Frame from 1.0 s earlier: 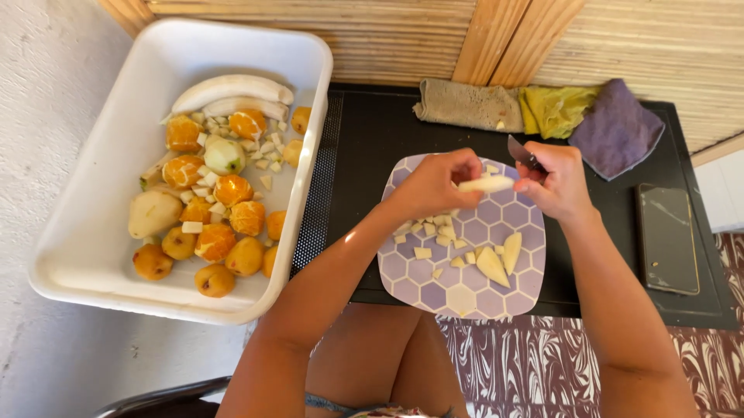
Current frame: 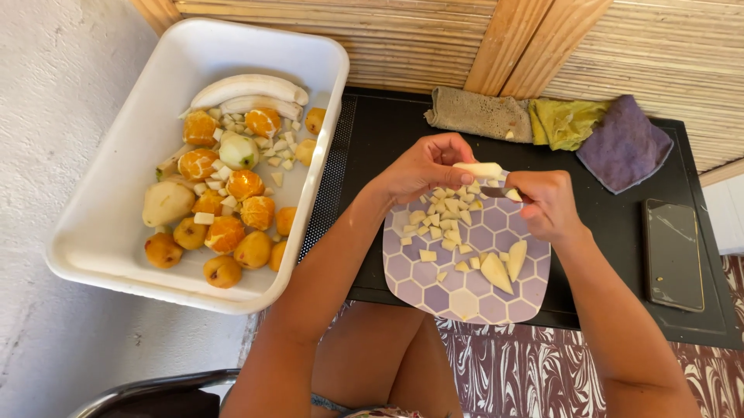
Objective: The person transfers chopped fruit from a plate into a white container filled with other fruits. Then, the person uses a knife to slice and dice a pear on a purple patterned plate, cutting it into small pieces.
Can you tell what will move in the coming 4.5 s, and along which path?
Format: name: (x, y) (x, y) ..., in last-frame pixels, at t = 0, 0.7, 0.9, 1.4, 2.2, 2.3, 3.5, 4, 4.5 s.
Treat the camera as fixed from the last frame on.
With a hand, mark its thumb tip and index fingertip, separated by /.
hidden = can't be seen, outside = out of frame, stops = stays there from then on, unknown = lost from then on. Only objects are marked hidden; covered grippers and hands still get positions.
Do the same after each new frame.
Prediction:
small paring knife: (502, 192) (507, 188) (495, 193) (503, 189) (505, 190) (503, 191) (503, 194) (483, 201) (504, 197)
peeled pear slice: (478, 171) (489, 195) (484, 190) (468, 172) (486, 202) (488, 202) (489, 205) (485, 195) (481, 175)
left hand: (471, 183)/(471, 162) (482, 209)/(484, 186) (481, 204)/(483, 181) (469, 184)/(468, 162) (471, 215)/(477, 194) (472, 213)/(479, 192) (475, 214)/(483, 195) (476, 207)/(482, 187) (474, 187)/(476, 167)
right hand: (518, 212)/(520, 205) (481, 209)/(514, 204) (484, 201)/(513, 212) (521, 183)/(520, 205) (476, 215)/(509, 202) (478, 213)/(509, 206) (472, 220)/(510, 203) (474, 209)/(510, 215) (479, 204)/(522, 202)

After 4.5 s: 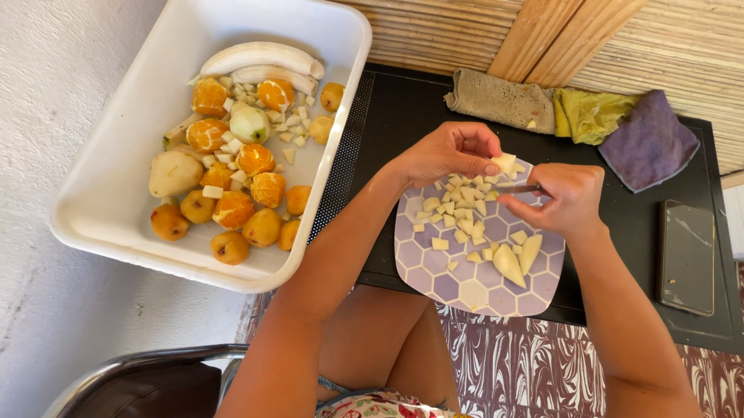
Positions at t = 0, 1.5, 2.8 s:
small paring knife: (525, 188) (542, 167) (517, 174)
peeled pear slice: (503, 164) (500, 179) (512, 183)
left hand: (495, 175)/(498, 155) (493, 186)/(502, 169) (504, 190)/(516, 175)
right hand: (499, 193)/(543, 194) (531, 176)/(543, 184) (498, 181)/(541, 193)

